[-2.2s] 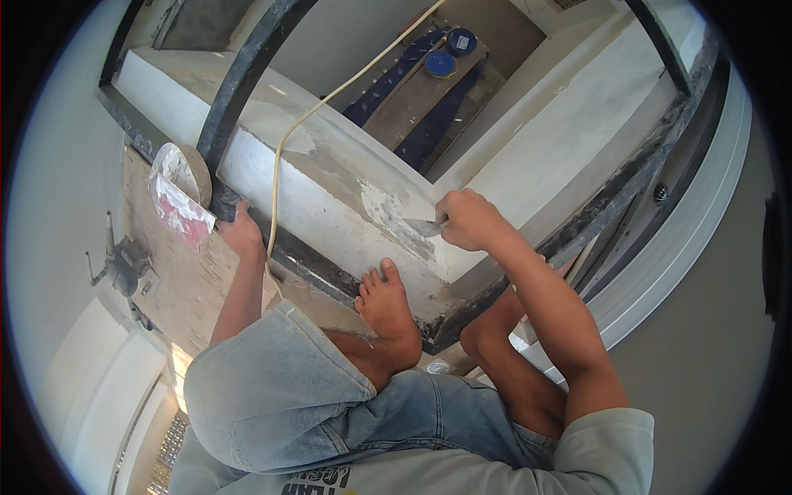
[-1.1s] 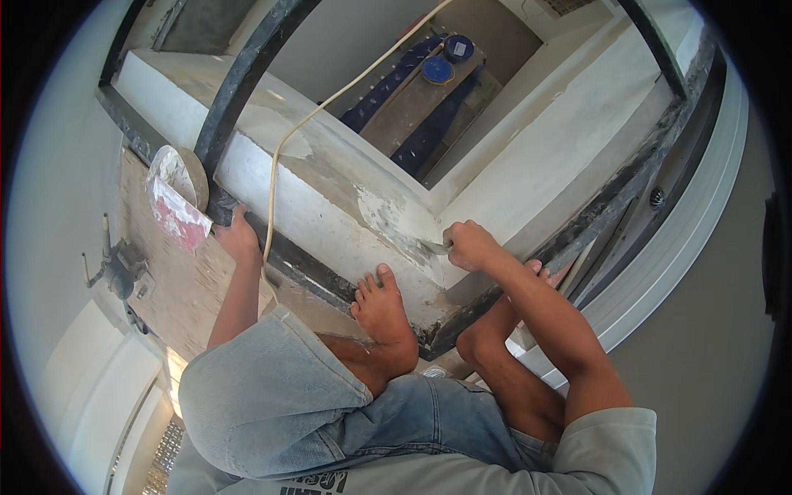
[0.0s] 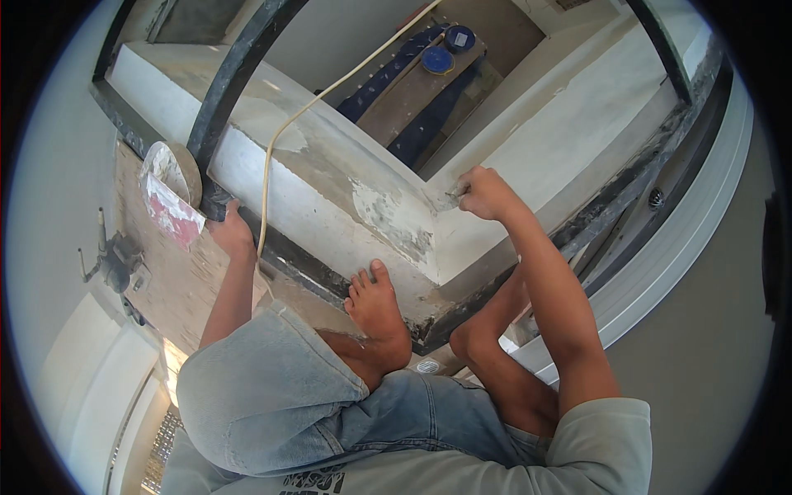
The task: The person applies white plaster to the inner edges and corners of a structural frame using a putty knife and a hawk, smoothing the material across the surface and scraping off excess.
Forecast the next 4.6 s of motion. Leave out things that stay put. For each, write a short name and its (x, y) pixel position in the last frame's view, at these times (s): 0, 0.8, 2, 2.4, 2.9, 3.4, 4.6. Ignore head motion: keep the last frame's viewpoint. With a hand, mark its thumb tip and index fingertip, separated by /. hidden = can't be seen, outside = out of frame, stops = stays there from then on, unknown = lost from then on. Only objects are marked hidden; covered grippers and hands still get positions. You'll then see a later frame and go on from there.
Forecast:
metal putty knife: (454, 194) (437, 232) (441, 205) (442, 220) (454, 177) (449, 215) (456, 203)
left hand: (237, 204)/(216, 209) (243, 194)/(223, 196) (239, 200)/(225, 200) (244, 193)/(229, 195) (237, 205)/(222, 205) (243, 195)/(229, 195) (238, 198)/(225, 197)
right hand: (465, 208)/(458, 202) (453, 225)/(452, 219) (445, 220)/(446, 210) (456, 213)/(454, 208) (465, 190)/(462, 185) (459, 213)/(457, 208) (457, 223)/(457, 218)

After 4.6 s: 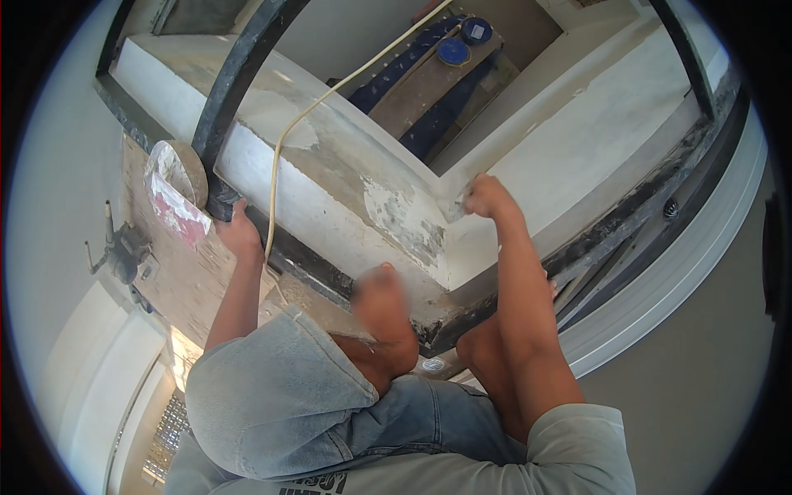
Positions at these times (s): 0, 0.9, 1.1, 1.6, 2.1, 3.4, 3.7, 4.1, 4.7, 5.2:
metal putty knife: (460, 204) (441, 227) (445, 223) (446, 227) (452, 175) (442, 218) (438, 215) (442, 221) (448, 209) (443, 191)
right hand: (462, 224)/(462, 219) (457, 226)/(457, 218) (456, 225)/(456, 214) (453, 230)/(453, 218) (462, 188)/(460, 180) (448, 217)/(449, 215) (446, 212)/(447, 207) (456, 224)/(456, 217) (455, 215)/(452, 209) (447, 195)/(447, 193)

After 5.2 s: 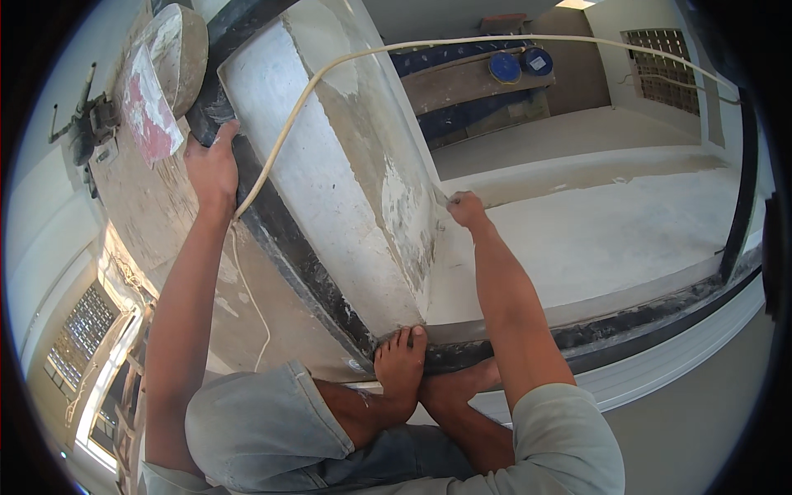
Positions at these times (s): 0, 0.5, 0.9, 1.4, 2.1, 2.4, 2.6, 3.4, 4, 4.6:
metal putty knife: (445, 200) (440, 224) (440, 257) (466, 267) (429, 315) (431, 311) (436, 304) (437, 304) (434, 287) (434, 264)
right hand: (448, 207)/(448, 204) (450, 227)/(449, 217) (463, 257)/(456, 251) (496, 264)/(485, 260) (451, 345)/(444, 323) (450, 341)/(443, 318) (462, 324)/(455, 307) (464, 314)/(455, 300) (453, 310)/(449, 296) (453, 291)/(450, 277)

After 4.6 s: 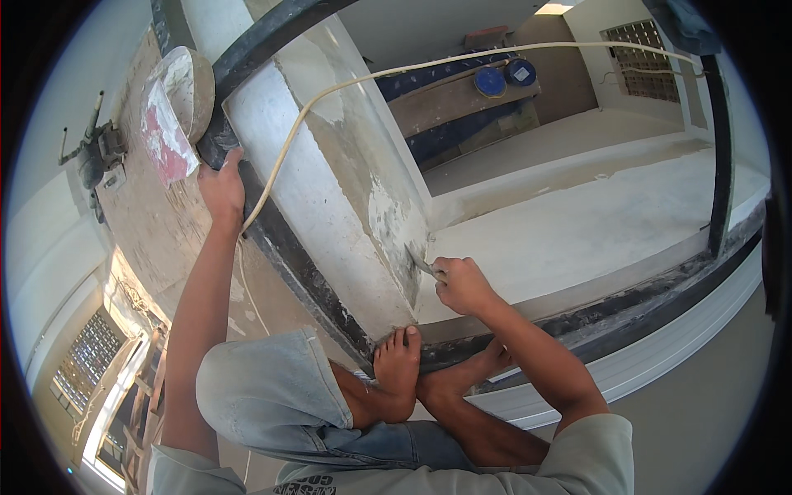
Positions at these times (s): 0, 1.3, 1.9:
metal putty knife: (424, 266) (415, 259) (420, 222)
right hand: (443, 290)/(440, 278) (436, 278)/(430, 263) (433, 240)/(427, 229)

